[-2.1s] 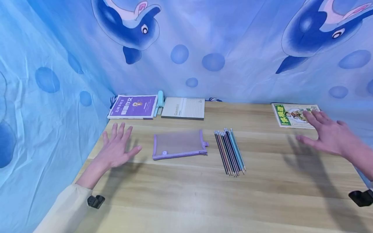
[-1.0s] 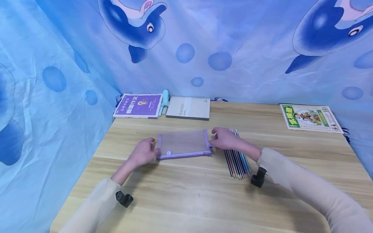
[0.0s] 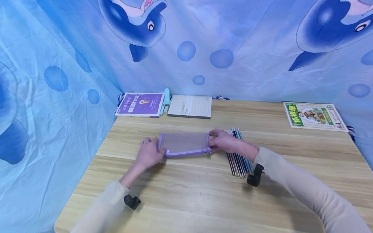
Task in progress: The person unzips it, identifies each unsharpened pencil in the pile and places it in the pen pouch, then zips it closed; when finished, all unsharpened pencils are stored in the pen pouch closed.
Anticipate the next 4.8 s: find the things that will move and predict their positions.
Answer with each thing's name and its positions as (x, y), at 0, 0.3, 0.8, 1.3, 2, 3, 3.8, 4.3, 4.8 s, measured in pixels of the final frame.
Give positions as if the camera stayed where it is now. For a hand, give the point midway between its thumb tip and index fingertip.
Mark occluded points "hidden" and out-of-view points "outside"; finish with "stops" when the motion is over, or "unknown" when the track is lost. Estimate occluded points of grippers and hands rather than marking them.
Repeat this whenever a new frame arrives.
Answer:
left hand: (160, 144) (194, 148) (211, 153) (205, 155) (202, 154) (183, 157) (152, 159) (181, 159) (182, 154)

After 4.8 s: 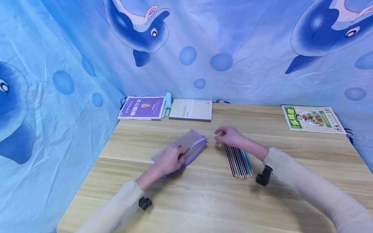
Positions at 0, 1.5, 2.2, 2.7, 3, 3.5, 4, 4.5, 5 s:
dark unsharpened pencil: (228, 155) (219, 153) (196, 147) (194, 146) (192, 148) hidden hidden hidden hidden
left hand: (183, 155) (181, 148) (183, 146) (184, 145) stops
right hand: (212, 138) (215, 148) (195, 140) (191, 145) (191, 146) (210, 143) (226, 149) stops

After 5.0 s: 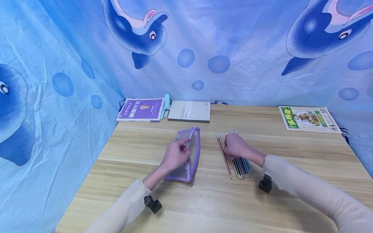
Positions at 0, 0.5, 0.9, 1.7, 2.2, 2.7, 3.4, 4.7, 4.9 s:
yellow unsharpened pencil: (228, 155) (227, 153) (215, 147) (196, 145) (194, 146) hidden hidden hidden hidden
right hand: (225, 150) (222, 147) (214, 138) (195, 143) (194, 145) (195, 144) (231, 149) stops

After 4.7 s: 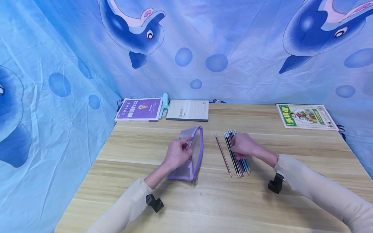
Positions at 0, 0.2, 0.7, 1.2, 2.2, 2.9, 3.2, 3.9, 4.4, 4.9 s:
pink unsharpened pencil: hidden (237, 156) (237, 156) (233, 154) (203, 145) (198, 147) (196, 147) (194, 148) hidden hidden
right hand: (230, 149) (230, 147) (231, 149) (227, 148) (203, 136) (196, 144) (196, 145) (203, 143) (216, 140) (232, 145)

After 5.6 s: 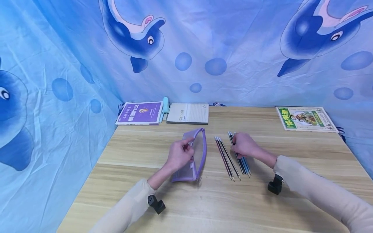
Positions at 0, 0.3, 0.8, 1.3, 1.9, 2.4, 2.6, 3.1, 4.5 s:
black striped unsharpened pencil: (236, 154) (235, 154) (234, 153) (233, 153) (226, 148) (207, 140) (204, 145) (201, 143) (199, 150)
right hand: (231, 146) (230, 146) (228, 144) (227, 147) (220, 142) (207, 135) (202, 137) (199, 138) (197, 148)

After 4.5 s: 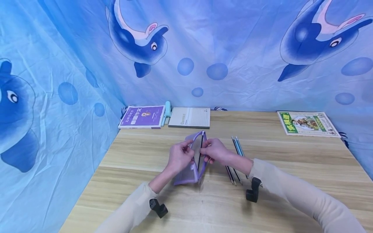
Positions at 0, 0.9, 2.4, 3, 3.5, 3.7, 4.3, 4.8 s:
dark green unsharpened pencil: hidden hidden (240, 158) (238, 159) (236, 159) (234, 158) (222, 149) (212, 145)
right hand: (198, 151) (197, 151) (236, 151) (233, 154) (230, 153) (229, 152) (220, 141) (212, 138)

